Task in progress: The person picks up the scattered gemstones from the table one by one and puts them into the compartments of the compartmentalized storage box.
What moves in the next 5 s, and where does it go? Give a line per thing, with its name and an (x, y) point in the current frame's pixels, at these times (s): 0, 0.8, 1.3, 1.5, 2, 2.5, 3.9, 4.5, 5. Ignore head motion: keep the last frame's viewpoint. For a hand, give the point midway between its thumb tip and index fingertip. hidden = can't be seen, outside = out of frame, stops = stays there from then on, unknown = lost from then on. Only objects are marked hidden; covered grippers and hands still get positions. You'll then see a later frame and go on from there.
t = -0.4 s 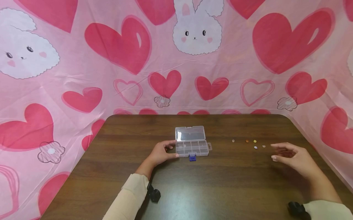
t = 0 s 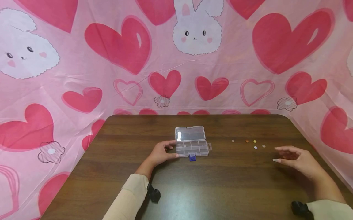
pale blue-gray gemstone: (275, 160) (275, 160) (275, 160) (274, 159) (271, 156) (265, 155) (242, 144) (235, 143) (229, 143)
right hand: (279, 156) (278, 161) (277, 162) (277, 161) (274, 158) (268, 158) (244, 147) (237, 145) (231, 145)

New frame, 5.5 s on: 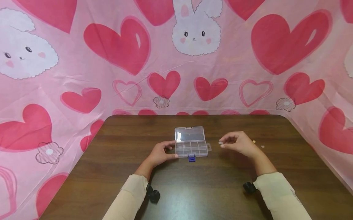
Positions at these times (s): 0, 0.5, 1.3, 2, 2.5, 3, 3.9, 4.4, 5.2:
pale blue-gray gemstone: (221, 143) (212, 143) (203, 141) (198, 145) hidden hidden hidden hidden hidden
right hand: (222, 145) (213, 145) (204, 143) (198, 146) (200, 144) (204, 144) (210, 147) (215, 147) (224, 147)

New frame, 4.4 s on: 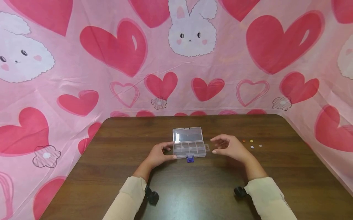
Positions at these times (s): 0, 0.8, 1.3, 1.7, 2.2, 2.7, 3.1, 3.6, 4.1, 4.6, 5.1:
right hand: (213, 147) (221, 147) (228, 147) (235, 147) (243, 147) (250, 148) (255, 148) (260, 148) stops

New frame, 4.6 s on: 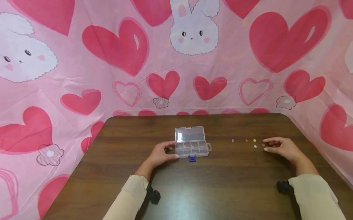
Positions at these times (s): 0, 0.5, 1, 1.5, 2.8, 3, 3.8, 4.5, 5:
small pale pink gemstone: (264, 145) (264, 145) (263, 144) (262, 144) (263, 143) (262, 142) (253, 142) (244, 142) (238, 144)
right hand: (266, 146) (265, 147) (266, 148) (265, 148) (265, 145) (264, 144) (255, 144) (247, 144) (240, 146)

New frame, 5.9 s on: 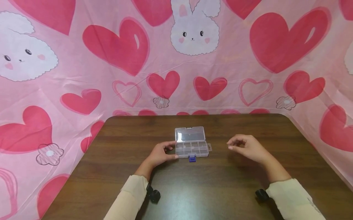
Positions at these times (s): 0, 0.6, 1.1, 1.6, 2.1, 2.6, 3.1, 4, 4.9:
small pale pink gemstone: (228, 145) (221, 146) (216, 145) (210, 145) (205, 145) (199, 144) (191, 146) (183, 148) hidden
right hand: (230, 147) (222, 149) (217, 148) (212, 148) (206, 148) (199, 147) (191, 149) (182, 151) (184, 150)

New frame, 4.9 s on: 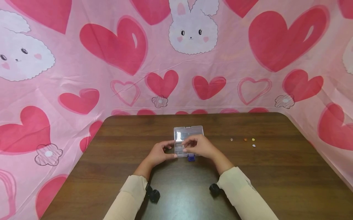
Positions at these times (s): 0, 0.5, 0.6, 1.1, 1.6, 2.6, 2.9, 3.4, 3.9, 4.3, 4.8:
right hand: (183, 149) (188, 148) (189, 148) (194, 149) (199, 150) (212, 148) (216, 147) (224, 145) (235, 142) (245, 140) (253, 142)

